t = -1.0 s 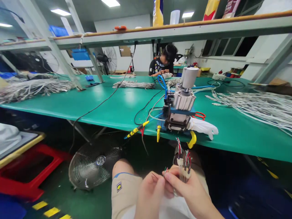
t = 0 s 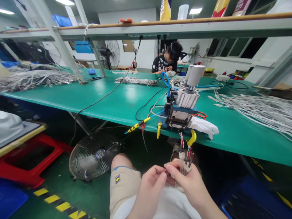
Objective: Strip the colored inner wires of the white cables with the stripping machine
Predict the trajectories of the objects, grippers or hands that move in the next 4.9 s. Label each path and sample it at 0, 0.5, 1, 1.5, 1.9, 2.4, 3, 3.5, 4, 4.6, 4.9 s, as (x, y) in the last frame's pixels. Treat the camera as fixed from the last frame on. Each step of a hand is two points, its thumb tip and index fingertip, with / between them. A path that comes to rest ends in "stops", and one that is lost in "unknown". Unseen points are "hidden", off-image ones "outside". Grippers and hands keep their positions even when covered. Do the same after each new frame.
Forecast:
bunch of white cables with colored inner wires: (185, 163) (187, 165) (188, 168) (185, 165) (184, 163) (184, 165) (183, 163) (182, 162) (185, 167) (189, 169) (194, 167)
white cable with colored inner wires: (166, 169) (165, 169) (165, 168) (165, 168) (164, 169) (165, 170) (164, 171) (166, 175) (164, 171) (167, 170) (174, 174)
left hand: (168, 171)/(168, 176) (167, 170)/(165, 176) (164, 172)/(166, 173) (164, 172)/(165, 175) (165, 169)/(164, 176) (166, 171)/(161, 179) (168, 173)/(168, 177) (168, 180)/(170, 183) (165, 172)/(170, 186) (168, 173)/(174, 187) (172, 177)/(173, 188)
right hand: (167, 165)/(168, 173) (167, 165)/(167, 171) (166, 168)/(167, 170) (166, 165)/(169, 170) (166, 165)/(168, 169) (164, 168)/(165, 174) (164, 166)/(168, 175) (165, 166)/(171, 174) (165, 167)/(170, 181) (169, 168)/(170, 180) (177, 166)/(178, 177)

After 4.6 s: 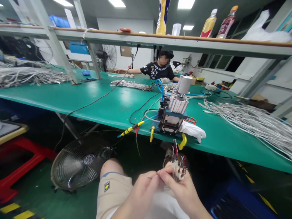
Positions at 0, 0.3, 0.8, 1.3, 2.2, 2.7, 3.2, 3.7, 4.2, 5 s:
bunch of white cables with colored inner wires: (179, 170) (184, 169) (192, 166) (191, 161) (191, 159) (192, 157) (194, 155) (202, 158) (199, 161) (199, 160)
white cable with colored inner wires: (158, 173) (165, 176) (175, 173) (173, 166) (172, 160) (176, 164) (176, 157) (170, 141) stops
left hand: (160, 176)/(164, 191) (163, 179)/(164, 192) (173, 175)/(172, 188) (174, 166)/(176, 187) (171, 164)/(174, 184) (174, 168)/(178, 179) (178, 162)/(183, 178) (169, 127)/(173, 135) (170, 126)/(173, 133) (170, 126)/(173, 132)
right hand: (161, 171)/(161, 183) (168, 169)/(169, 179) (176, 163)/(179, 177) (175, 159)/(174, 165) (173, 158)/(175, 168) (175, 156)/(179, 165) (179, 153)/(177, 158) (187, 154)/(183, 156) (185, 156)/(181, 158) (184, 157)/(180, 159)

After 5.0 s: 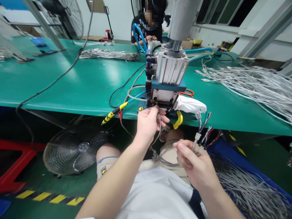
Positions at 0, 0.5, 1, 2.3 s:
bunch of white cables with colored inner wires: (198, 147) (201, 150) (199, 149) (192, 150)
white cable with colored inner wires: (160, 122) (159, 123) (159, 137) (161, 152)
left hand: (159, 106)/(165, 113) (160, 106)/(164, 114) (159, 121)/(166, 131) (158, 156)/(161, 152)
right hand: (179, 144)/(175, 146) (181, 147)/(176, 147) (178, 145)/(172, 146) (160, 148)/(158, 151)

